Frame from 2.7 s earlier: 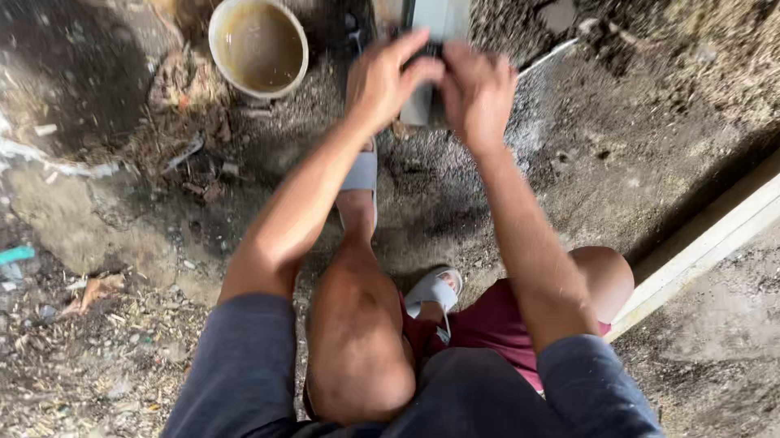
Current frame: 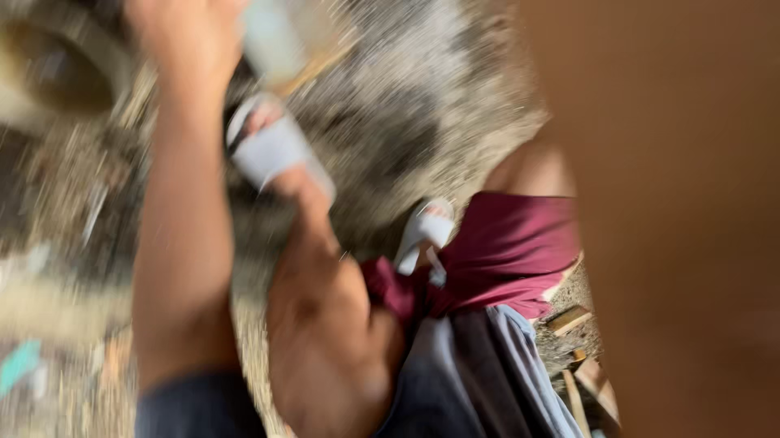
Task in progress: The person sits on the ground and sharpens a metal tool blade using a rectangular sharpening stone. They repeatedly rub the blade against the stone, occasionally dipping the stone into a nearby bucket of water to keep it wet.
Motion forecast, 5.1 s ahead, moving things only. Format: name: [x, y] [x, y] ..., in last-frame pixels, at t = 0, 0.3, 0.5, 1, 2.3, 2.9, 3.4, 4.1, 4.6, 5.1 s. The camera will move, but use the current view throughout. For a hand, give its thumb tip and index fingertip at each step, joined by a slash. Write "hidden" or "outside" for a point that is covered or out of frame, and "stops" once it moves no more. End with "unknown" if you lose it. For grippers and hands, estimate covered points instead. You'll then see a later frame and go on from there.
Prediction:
black blade holder jig: hidden [284, 31] [287, 128] [301, 142] [287, 105] outside [286, 93] [184, 5] [207, 26] [273, 125]
left hand: outside/[242, 5] [262, 55]/[245, 25] [287, 134]/[259, 98] [283, 119]/[268, 83] [278, 111]/[266, 83] [250, 45]/[230, 6] [280, 98]/[263, 67] [225, 66]/[192, 20] [225, 69]/[190, 24] [255, 103]/[227, 65]
right hand: [222, 76]/[201, 29] [268, 66]/[246, 15] [291, 133]/[273, 104] [279, 132]/[261, 103] [297, 109]/[282, 82] [265, 50]/[244, 24] [288, 115]/[266, 83] [238, 70]/[214, 19] [244, 61]/[223, 15] [261, 111]/[241, 69]

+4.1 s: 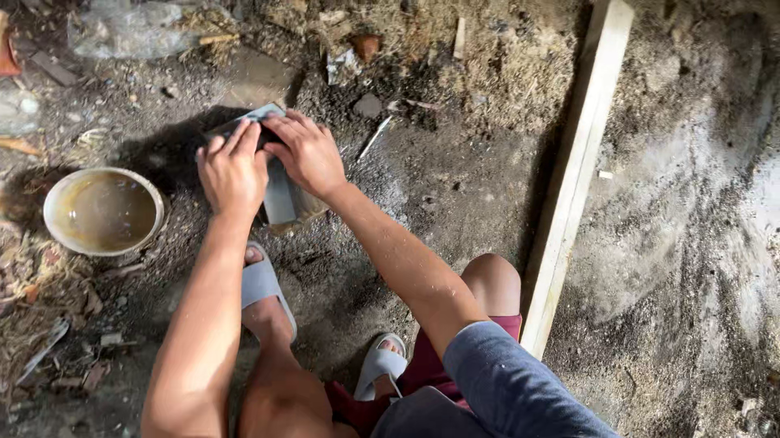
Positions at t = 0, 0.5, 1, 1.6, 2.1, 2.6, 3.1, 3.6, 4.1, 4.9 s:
black blade holder jig: [267, 134] [272, 148] [286, 210] [293, 161] [294, 118] [290, 160] [298, 205] [286, 168] [266, 118] [272, 132]
left hand: [272, 168]/[265, 143] [270, 171]/[263, 144] [277, 199]/[270, 173] [296, 181]/[284, 165] [285, 146]/[282, 122] [285, 173]/[279, 148] [281, 200]/[272, 176] [277, 180]/[267, 154] [271, 160]/[261, 136] [270, 167]/[267, 142]
right hand: [281, 167]/[280, 141] [284, 168]/[281, 146] [285, 195]/[282, 169] [293, 179]/[290, 160] [299, 150]/[294, 127] [298, 170]/[290, 147] [300, 183]/[297, 161] [294, 171]/[292, 153] [290, 151]/[290, 133] [303, 151]/[294, 141]

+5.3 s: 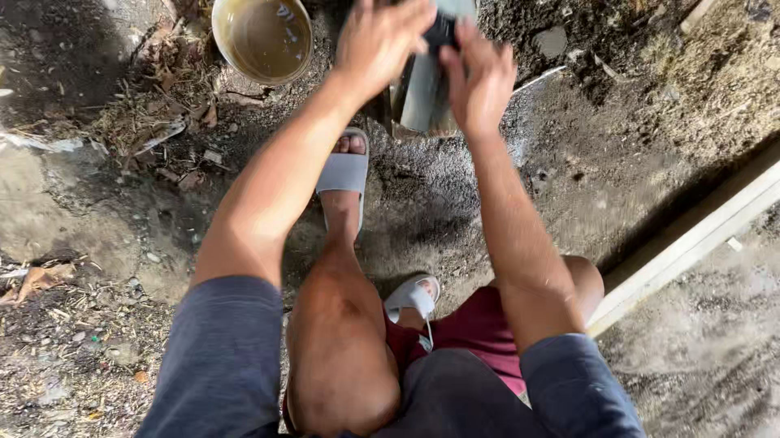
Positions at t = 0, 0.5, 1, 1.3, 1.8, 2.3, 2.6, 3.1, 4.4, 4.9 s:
black blade holder jig: [438, 32] [427, 9] [414, 119] [396, 133] [390, 158] [398, 155] [397, 152] [397, 159] [382, 184] [381, 175]
slotted metal planer blade: hidden hidden hidden hidden hidden hidden hidden hidden [433, 191] [483, 156]
slotted metal planer blade: hidden hidden hidden hidden hidden hidden hidden hidden [416, 191] [467, 163]
left hand: [419, 59]/[432, 28] [408, 22]/outside [396, 138]/[419, 144] [390, 145]/[405, 134] [420, 182]/[418, 140] [429, 180]/[424, 139] [419, 181]/[415, 150] [424, 195]/[414, 158] [397, 177]/[419, 172] [399, 164]/[402, 154]
right hand: [447, 66]/[458, 44] [439, 39]/[464, 2] [413, 158]/[425, 133] [414, 180]/[418, 160] [458, 174]/[443, 179] [443, 176]/[435, 184] [430, 182]/[429, 175] [445, 171]/[450, 159] [407, 240]/[447, 165] [473, 179]/[485, 125]

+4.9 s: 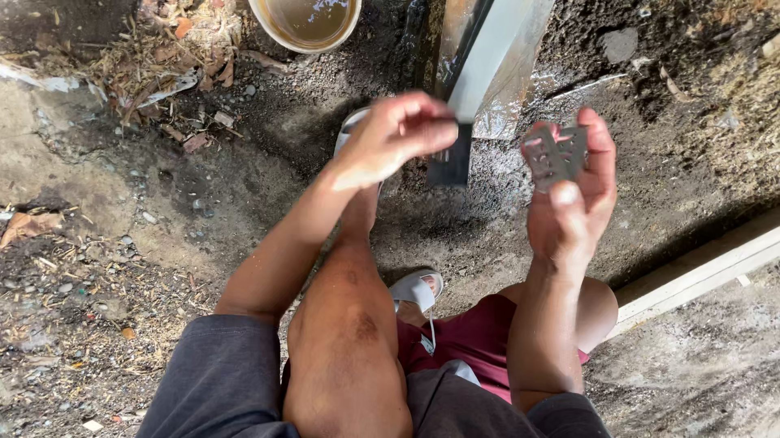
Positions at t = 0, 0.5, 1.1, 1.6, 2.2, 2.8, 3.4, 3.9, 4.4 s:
black blade holder jig: [450, 155] [452, 99] [455, 29] stops
rectangular sharpening stone: [483, 55] [483, 55] [507, 82] [513, 61] [495, 77] stops
slotted metal planer blade: [565, 156] [527, 144] [530, 153] [498, 103] [505, 104] [493, 88] [506, 60] [476, 94] [512, 67]
slotted metal planer blade: [542, 158] [514, 146] hidden hidden [386, 43] hidden hidden hidden hidden
right hand: [552, 183]/[573, 115] [498, 170]/[558, 122] [500, 168]/[563, 125] [482, 128]/[520, 70] [477, 130]/[504, 104] [490, 101]/[498, 79] [497, 120]/[503, 104] [479, 112]/[480, 83] [515, 84]/[519, 74]

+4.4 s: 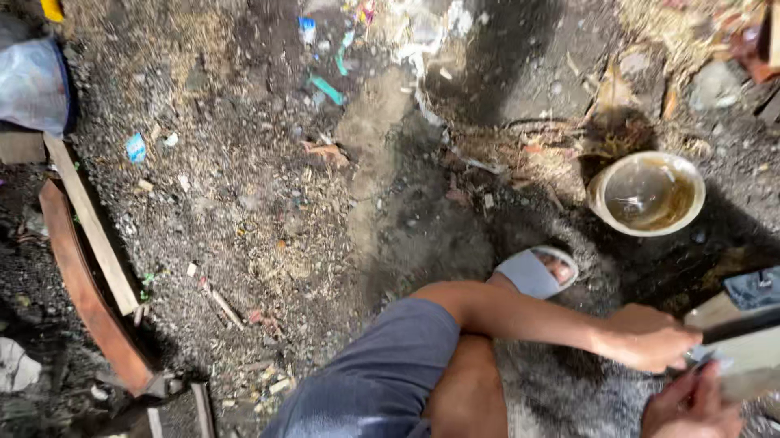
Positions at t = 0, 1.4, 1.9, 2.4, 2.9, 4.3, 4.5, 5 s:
slotted metal planer blade: [713, 361] [779, 389] [740, 376] [661, 386] [686, 373] outside [676, 379] [751, 359]
slotted metal planer blade: hidden [637, 364] [643, 357] [631, 360] [648, 344] [642, 352] [638, 356] [628, 362]
left hand: [671, 354]/[672, 342] [624, 382]/[633, 362] [625, 377]/[636, 356] [626, 374]/[633, 352] [618, 371]/[624, 351] [631, 376]/[638, 348] [625, 374]/[634, 347] [626, 381]/[641, 351]
right hand: [704, 373]/[713, 370] [726, 407]/[760, 403] [687, 394]/[713, 387] [675, 385]/[696, 375] [673, 381]/[694, 369] [745, 393]/[731, 376] [687, 383]/[699, 371] [720, 384]/[727, 383]

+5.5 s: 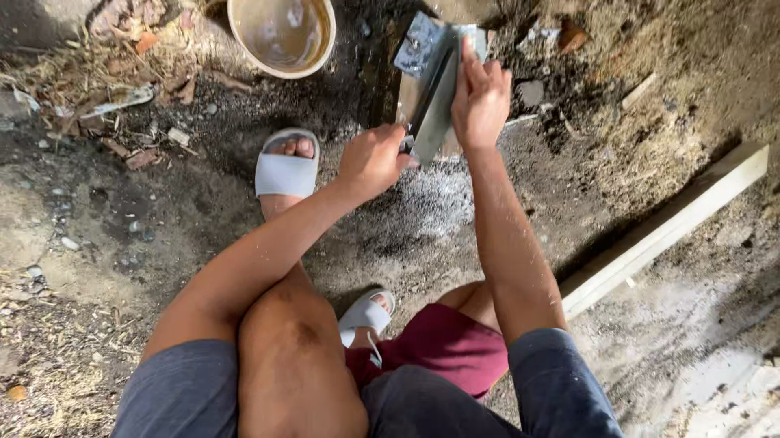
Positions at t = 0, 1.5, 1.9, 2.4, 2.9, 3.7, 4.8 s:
slotted metal planer blade: [473, 46] [455, 70] [453, 80] [458, 31] [446, 102] [443, 120] [413, 138]
slotted metal planer blade: [406, 141] [394, 110] [403, 112] [407, 131] [402, 135] [430, 146] [456, 85]
left hand: [415, 168]/[401, 140] [399, 116]/[404, 122] [401, 119]/[399, 119] [403, 119]/[401, 121] [405, 118]/[403, 121] [435, 141]/[430, 137] [420, 153]/[406, 138]
right hand: [461, 101]/[458, 85] [457, 105]/[454, 84] [453, 107]/[453, 87] [457, 84]/[456, 57] [446, 121]/[447, 98] [452, 160]/[462, 135] [458, 110]/[459, 92]

